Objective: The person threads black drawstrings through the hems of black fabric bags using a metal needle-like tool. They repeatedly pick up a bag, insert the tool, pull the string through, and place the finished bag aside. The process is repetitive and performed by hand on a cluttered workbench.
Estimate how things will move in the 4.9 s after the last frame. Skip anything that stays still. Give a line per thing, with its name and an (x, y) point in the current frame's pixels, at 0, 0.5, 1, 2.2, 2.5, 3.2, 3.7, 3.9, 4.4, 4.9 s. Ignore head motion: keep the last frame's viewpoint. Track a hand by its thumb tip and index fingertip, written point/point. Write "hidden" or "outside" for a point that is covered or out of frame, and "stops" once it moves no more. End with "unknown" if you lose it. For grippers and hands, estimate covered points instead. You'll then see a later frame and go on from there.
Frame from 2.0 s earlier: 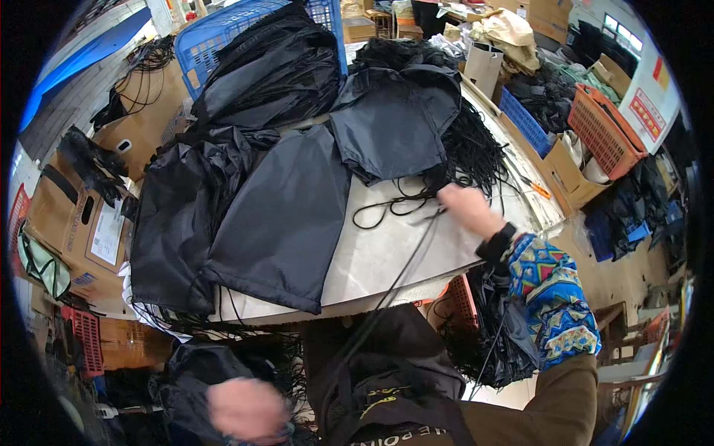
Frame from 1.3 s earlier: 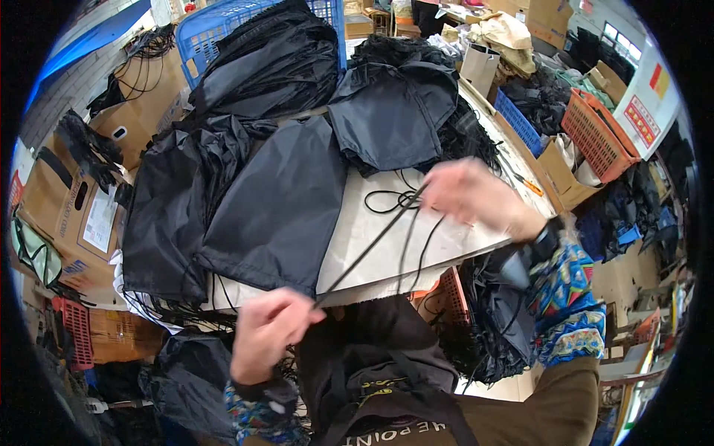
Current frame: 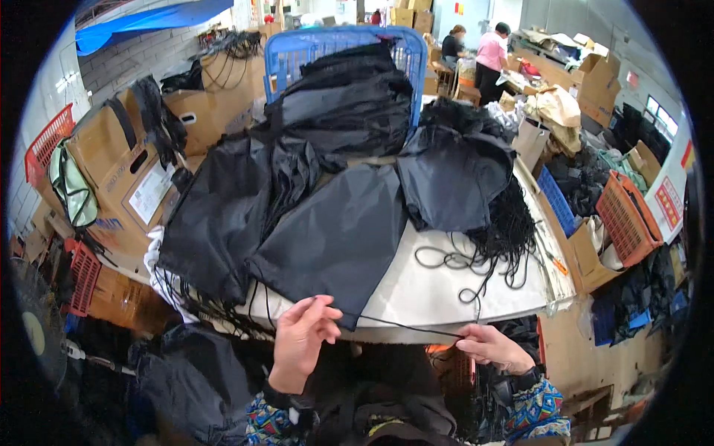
black fabric bag: (337, 243) (337, 243) (337, 243) (338, 250) (343, 257) (336, 257) (354, 263) (336, 252) (381, 242) (419, 217)
metal threading needle: hidden (397, 339) (392, 346) (407, 314) (373, 313) (391, 328) (427, 323) hidden hidden hidden
black drawstring: (402, 326) (376, 330) (379, 339) (408, 314) (374, 315) (391, 329) (425, 320) (404, 327) (404, 323) (510, 272)
left hand: (317, 304)/(329, 298) (376, 337)/(384, 331) (376, 342)/(380, 338) (350, 313)/(351, 328) (350, 316)/(350, 329) (374, 319)/(371, 331) (417, 322)/(419, 336) (323, 284)/(335, 299) (390, 301)/(389, 315) (405, 314)/(411, 302)
right hand: (462, 343)/(456, 341) (407, 358)/(394, 360) (410, 363)/(403, 355) (412, 337)/(406, 340) (381, 331)/(387, 328) (401, 339)/(406, 339) (436, 334)/(432, 322) (437, 346)/(433, 333) (411, 327)/(408, 322) (541, 231)/(522, 206)

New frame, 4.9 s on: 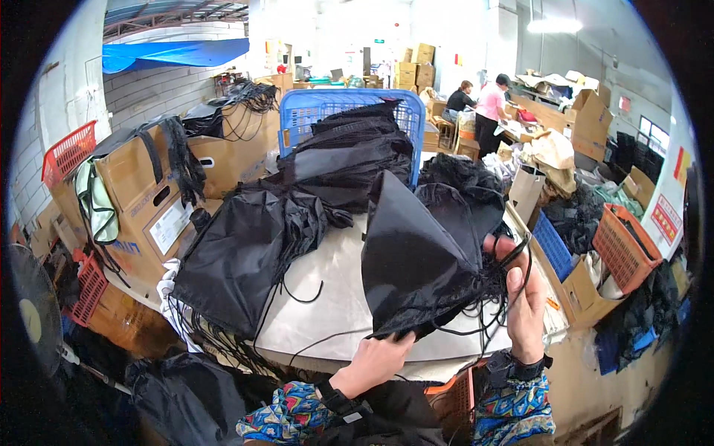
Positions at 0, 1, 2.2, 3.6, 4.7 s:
black fabric bag: (415, 262) (394, 278) (400, 289) (406, 301) (432, 307)
black drawstring: (491, 301) (517, 369) (402, 357) (424, 381) hidden
left hand: (403, 349)/(409, 338) (333, 324)/(335, 322) (383, 346)/(386, 354) (392, 346)/(397, 360) (413, 366)/(407, 364)
right hand: (515, 264)/(500, 246) (643, 358)/(639, 361) (418, 361)/(418, 353) (435, 383)/(433, 378) (446, 306)/(451, 284)

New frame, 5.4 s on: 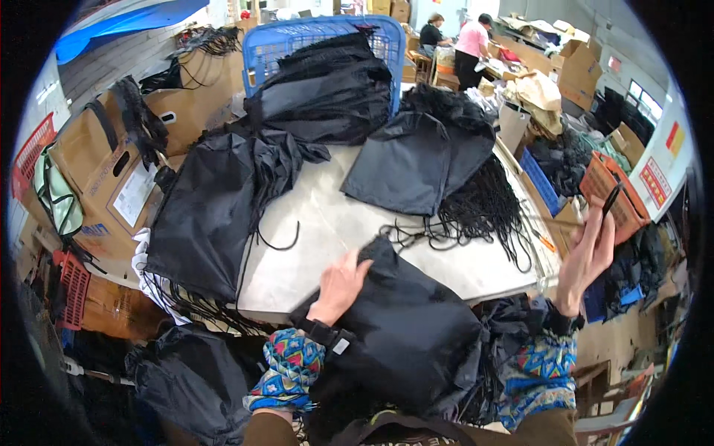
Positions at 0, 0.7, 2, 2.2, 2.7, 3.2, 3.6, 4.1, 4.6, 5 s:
black fabric bag: (402, 329) (187, 217) (215, 191) (225, 193) (212, 216) stops
metal threading needle: hidden hidden (440, 254) (405, 258) (426, 294) (451, 329) (417, 304) (392, 329) (391, 336) (449, 375)
black drawstring: hidden hidden hidden (419, 248) (450, 268) (406, 283) (454, 288) (454, 290) (457, 290) (462, 275)
left hand: (370, 265)/(356, 249) (121, 273)/(124, 279) (240, 174)/(239, 166) (250, 169)/(247, 168) (435, 275)/(438, 278) (100, 408)/(101, 419) (368, 317)/(376, 319) (376, 323)/(380, 322) (377, 317)/(381, 318) (441, 304)/(436, 304)
right hand: (595, 213)/(592, 203) (572, 261)/(573, 254) (448, 267)/(447, 258) (418, 265)/(420, 259) (437, 303)/(439, 295) (436, 340)/(430, 333) (425, 324)/(416, 321) (408, 339)/(402, 337) (412, 352)/(407, 345) (454, 378)/(455, 373)

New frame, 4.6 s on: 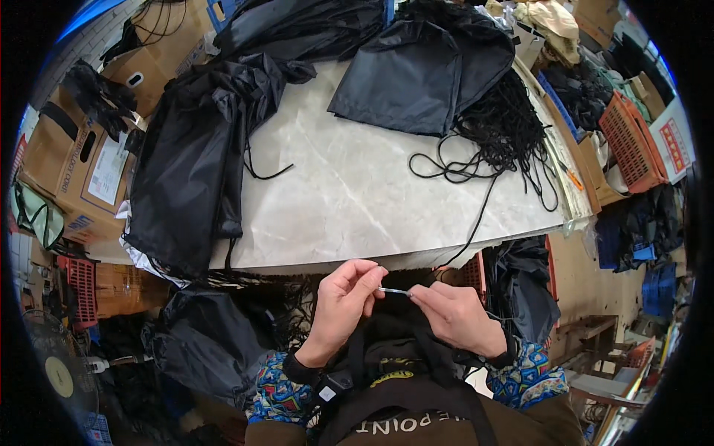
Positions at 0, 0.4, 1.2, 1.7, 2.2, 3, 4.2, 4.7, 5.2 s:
black fabric bag: (397, 80) (397, 80) (380, 156) (360, 165) (362, 166) (343, 157) (376, 162) (397, 191) (403, 181)
metal threading needle: (395, 291) (462, 362) (418, 233) (419, 250) (421, 263) hidden hidden (440, 266) (442, 282)
black drawstring: (474, 234) (481, 214) (501, 219) (497, 224) (497, 222) (405, 267) (514, 287) (443, 263) (442, 279)
left hand: (376, 270)/(381, 269) (454, 246)/(449, 246) (403, 238)/(403, 241) (383, 249)/(399, 253) (404, 259)/(412, 262) (293, 215)/(321, 231) (296, 217)/(297, 211) (408, 300)/(408, 286) (405, 283)/(407, 278)
right hand: (420, 310)/(414, 303) (468, 368)/(471, 358) (415, 258)/(418, 252) (432, 268)/(432, 256) (426, 280)/(421, 264) (471, 294)/(467, 285) (649, 292)/(649, 283) (431, 276)/(429, 285) (422, 294)/(418, 287)

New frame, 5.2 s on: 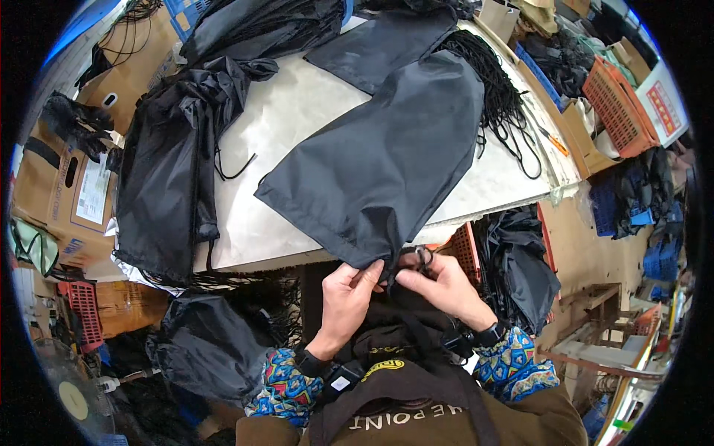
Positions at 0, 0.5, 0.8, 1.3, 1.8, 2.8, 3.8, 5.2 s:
black fabric bag: (377, 162) (382, 156) (387, 141) (380, 142) (380, 141) (372, 127) (412, 154) (370, 129)
metal threading needle: (422, 261) (373, 259) (411, 248) (400, 258) (397, 258) (387, 248) hidden hidden
black drawstring: (422, 259) (391, 251) (417, 242) (398, 257) (395, 258) (389, 250) (400, 264) (474, 172)
left hand: (381, 266)/(385, 260) (357, 264)/(364, 259) (372, 248)/(382, 250) (368, 242)/(379, 244) (365, 240)/(375, 243) (346, 227)/(354, 232) (398, 236)/(394, 254) (268, 151)/(274, 147)
right hand: (401, 275)/(397, 268) (372, 266)/(373, 261) (418, 270)/(415, 252) (415, 272)/(414, 259) (416, 272)/(414, 260) (426, 273)/(423, 252) (415, 261)/(404, 272) (641, 210)/(646, 194)

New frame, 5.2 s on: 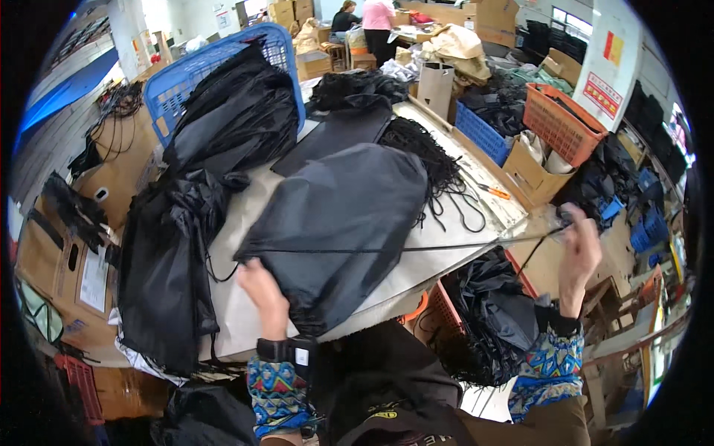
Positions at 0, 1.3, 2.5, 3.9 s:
black fabric bag: (332, 229) (208, 260) (299, 249) (278, 255)
black drawstring: (413, 249) (319, 299) (264, 328) (223, 329)
left hand: (253, 257)/(258, 253) (182, 299)/(192, 289) (245, 300)/(257, 301) (395, 294)/(393, 288)
right hand: (569, 220)/(570, 204) (615, 210)/(611, 207) (382, 292)/(388, 286) (416, 304)/(405, 286)

